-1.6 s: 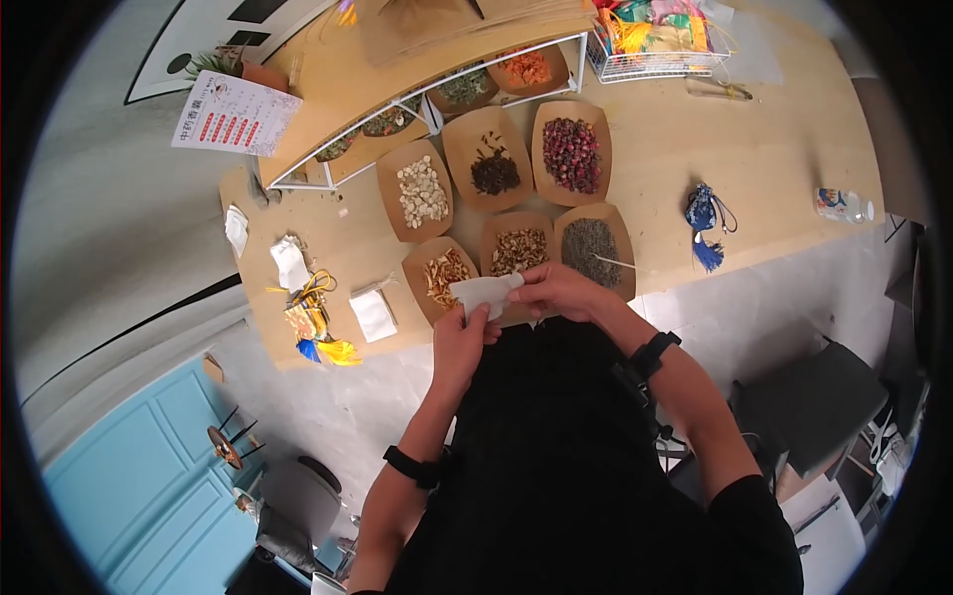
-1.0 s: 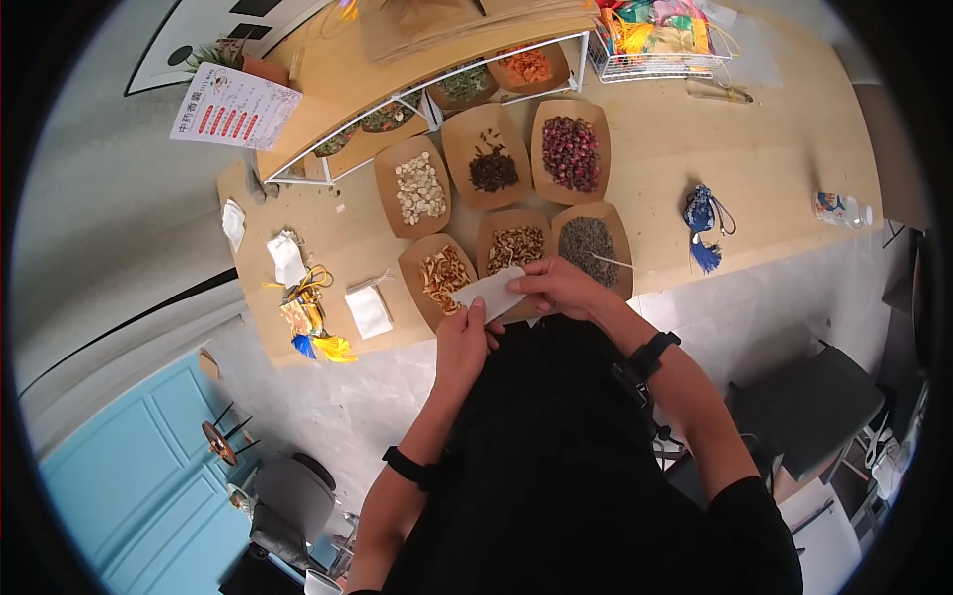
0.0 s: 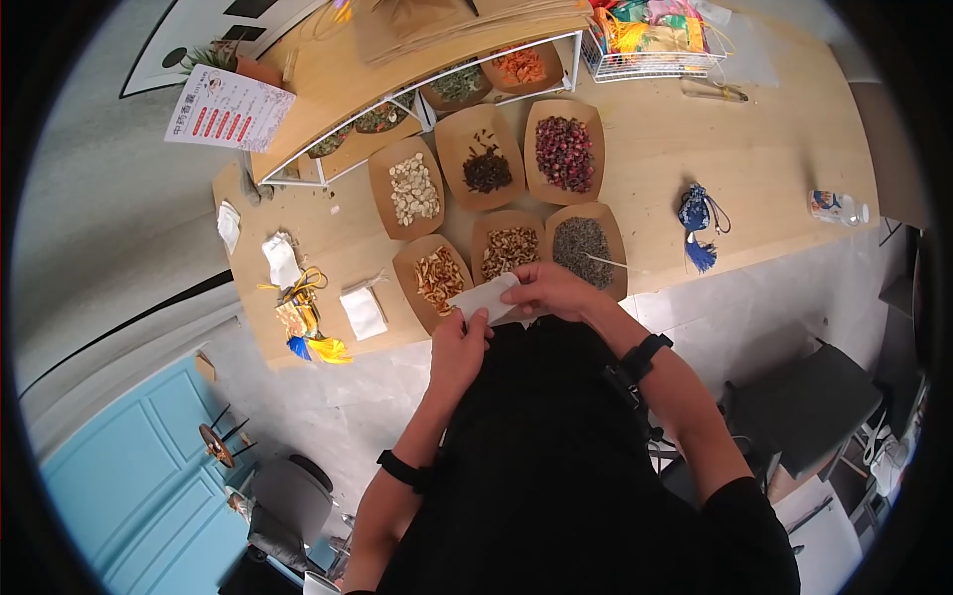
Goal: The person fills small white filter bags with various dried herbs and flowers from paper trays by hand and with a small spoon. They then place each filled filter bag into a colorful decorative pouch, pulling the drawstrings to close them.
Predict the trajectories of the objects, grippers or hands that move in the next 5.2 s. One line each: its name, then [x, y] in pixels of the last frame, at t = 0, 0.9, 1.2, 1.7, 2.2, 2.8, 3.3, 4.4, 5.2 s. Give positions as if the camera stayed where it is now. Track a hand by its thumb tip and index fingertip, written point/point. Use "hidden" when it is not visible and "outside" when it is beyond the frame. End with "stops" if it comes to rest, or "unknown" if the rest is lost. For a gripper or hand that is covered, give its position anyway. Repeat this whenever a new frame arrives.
white filter bag: [485, 299] [466, 295] [477, 321] [493, 318] [499, 319] [469, 317] [479, 347] [354, 317] [351, 301]
left hand: [482, 310]/[484, 326] [463, 311]/[472, 312] [448, 308]/[458, 308] [476, 287]/[475, 296] [478, 289]/[478, 297] [463, 275]/[477, 293] [468, 306]/[493, 312] [340, 311]/[343, 311] [379, 301]/[352, 277]
right hand: [505, 297]/[501, 297] [495, 287]/[494, 297] [491, 316]/[501, 325] [509, 306]/[514, 316] [516, 298]/[520, 310] [537, 311]/[533, 304] [505, 344]/[502, 331] [535, 360]/[541, 345] [576, 417]/[578, 414]

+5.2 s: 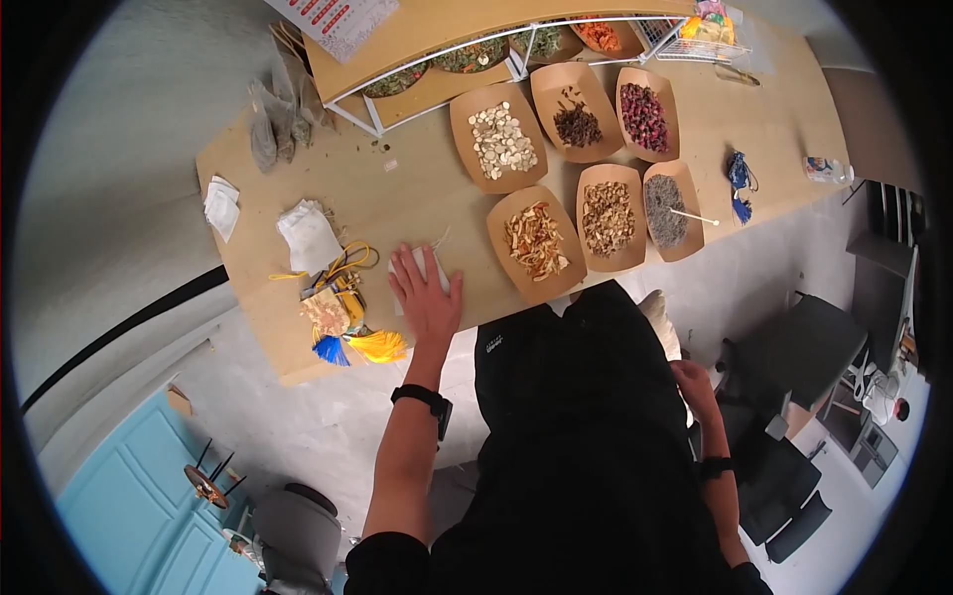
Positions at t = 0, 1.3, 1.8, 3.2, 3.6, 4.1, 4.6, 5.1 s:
blue patterned drawstring pouch: [737, 173] [739, 175] [792, 199] [775, 373] [775, 357] [781, 279] [760, 263] [745, 244]
left hand: [457, 273]/[421, 245] [539, 376]/[551, 397] [717, 286]/[692, 270] [775, 371]/[776, 357] [776, 354]/[778, 340] [781, 307]/[776, 284] [748, 266]/[744, 260] [740, 261]/[729, 249]
right hand: [672, 366]/[668, 366] [749, 185]/[749, 186] [789, 205]/[785, 193] [791, 366]/[781, 365] [786, 357]/[777, 356] [781, 302]/[778, 309] [767, 286]/[767, 285] [760, 264]/[764, 236]

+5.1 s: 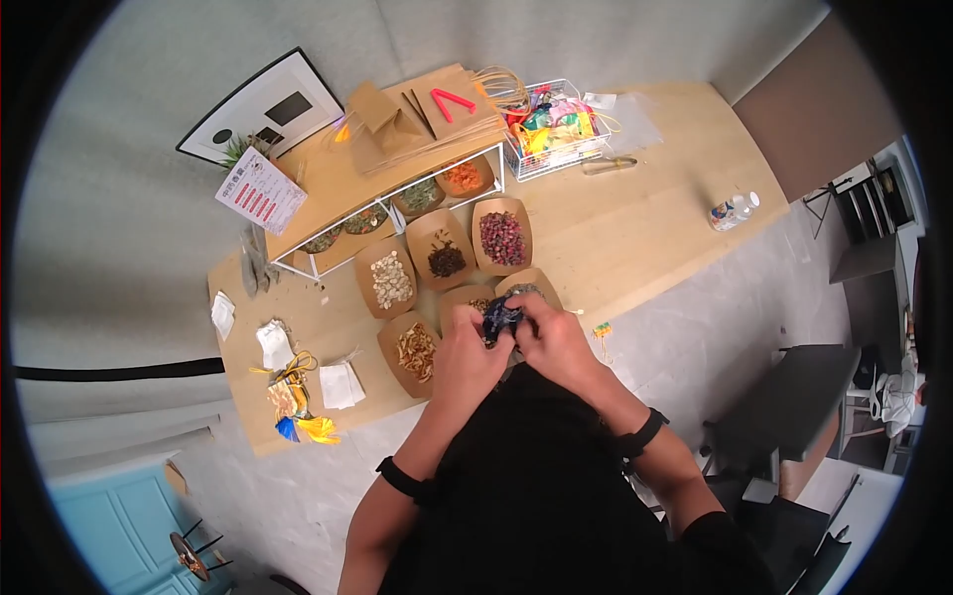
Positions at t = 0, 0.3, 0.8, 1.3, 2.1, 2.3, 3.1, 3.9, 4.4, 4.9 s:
blue patterned drawstring pouch: [502, 318] [506, 317] [497, 329] [488, 358] [487, 358] [486, 357] [504, 400] [561, 315] [527, 275] [294, 394]
white filter bag: hidden hidden hidden hidden hidden hidden hidden [588, 275] [655, 281] [609, 304]
left hand: [498, 333]/[481, 325] [499, 330]/[484, 320] [495, 337]/[481, 326] [476, 360]/[465, 344] [473, 360]/[466, 340] [477, 370]/[463, 335] [521, 421]/[531, 374] [568, 307]/[580, 310] [524, 274]/[527, 276] [291, 394]/[296, 391]
right hand: [518, 330]/[515, 307] [518, 325]/[517, 301] [505, 335]/[511, 320] [500, 355]/[504, 337] [503, 353]/[500, 330] [509, 351]/[502, 330] [529, 390]/[527, 382] [589, 262]/[577, 258] [664, 258]/[650, 265] [613, 288]/[604, 290]

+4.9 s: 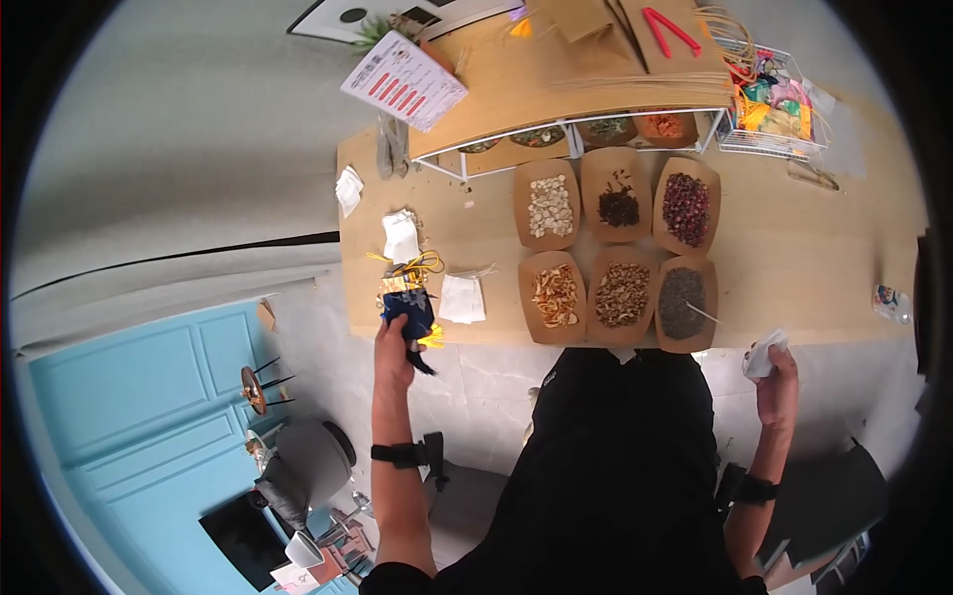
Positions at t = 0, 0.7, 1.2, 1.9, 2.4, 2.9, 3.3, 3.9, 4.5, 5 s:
blue patterned drawstring pouch: [408, 312] [411, 278] stops
white filter bag: [762, 357] [694, 411] [628, 379] [652, 386] [669, 374] [676, 372] [688, 372] [700, 375] [693, 357] [697, 357]
left hand: [404, 314]/[412, 309] [418, 292]/[397, 275] [479, 309]/[473, 283] [647, 375]/[647, 364] [651, 363]/[657, 356] [651, 357]/[652, 353] [661, 360]/[659, 358] [675, 387]/[687, 385] [659, 370]/[688, 367] [679, 365]/[689, 358]
right hand: [775, 345]/[766, 339] [704, 406]/[700, 397] [638, 371]/[640, 364] [677, 378]/[679, 370] [697, 376]/[696, 372] [702, 374]/[702, 374] [716, 376]/[717, 378] [714, 388]/[714, 383] [707, 372]/[711, 368] [711, 371]/[715, 365]

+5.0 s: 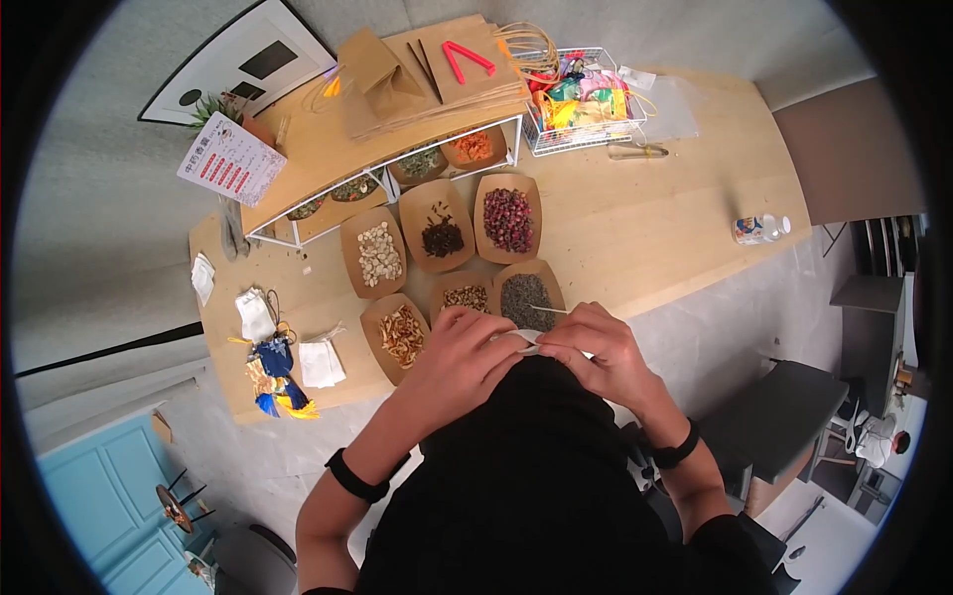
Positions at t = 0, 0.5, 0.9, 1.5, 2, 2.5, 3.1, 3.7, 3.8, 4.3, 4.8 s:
white filter bag: [527, 342] [512, 344] [492, 356] [526, 326] [520, 358] [508, 332] [526, 310] stops
left hand: [512, 356]/[518, 345] [482, 363]/[486, 353] [471, 383]/[468, 366] [541, 349]/[529, 299] [533, 377]/[529, 335] [499, 351]/[491, 325] [498, 320]/[507, 296] [502, 327]/[497, 296] [501, 328]/[496, 296] [500, 319]/[501, 297] [505, 326]/[503, 301]
right hand: [547, 350]/[547, 344] [532, 366]/[535, 348] [524, 371]/[538, 366] [529, 350]/[543, 342] [543, 384]/[543, 361] [611, 338]/[607, 317] [621, 369]/[621, 359] [616, 376]/[617, 366] stops

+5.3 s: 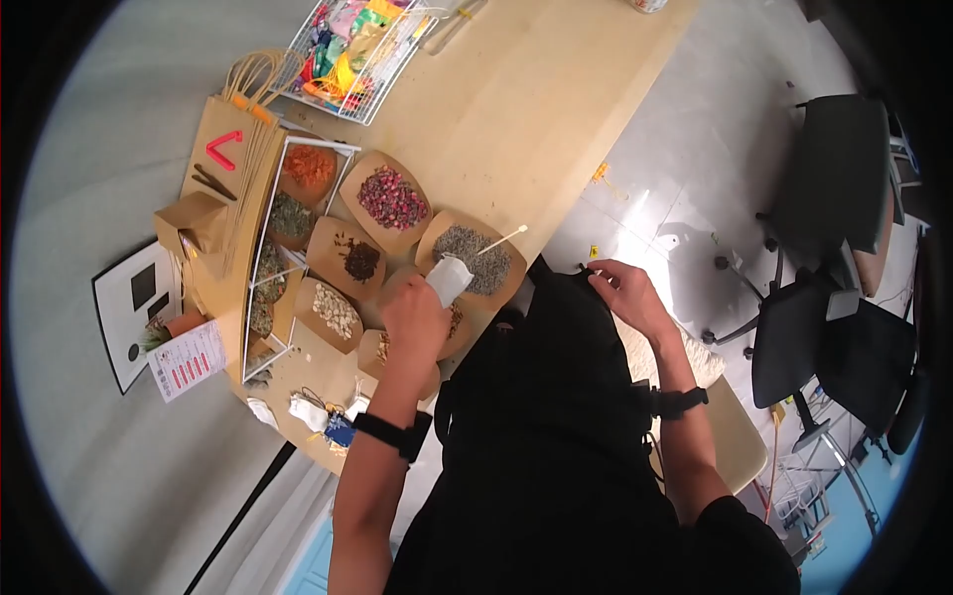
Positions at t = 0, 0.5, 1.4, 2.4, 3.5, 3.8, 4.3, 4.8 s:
white filter bag: [448, 278] [442, 278] [449, 284] [466, 267] [465, 282] [455, 271] [456, 275] [451, 292]
left hand: [440, 309]/[418, 289] [440, 309]/[413, 292] [444, 316]/[415, 290] [441, 277]/[449, 275] [450, 274]/[452, 269] [450, 267]/[446, 266] [451, 264]/[448, 266] [431, 271]/[438, 268]
right hand: [594, 276]/[594, 264] [594, 278]/[594, 265] [456, 266]/[461, 274] [459, 264]/[456, 272] [454, 265]/[454, 268] [452, 264]/[450, 264] [456, 265]/[454, 263] [454, 271]/[455, 270]

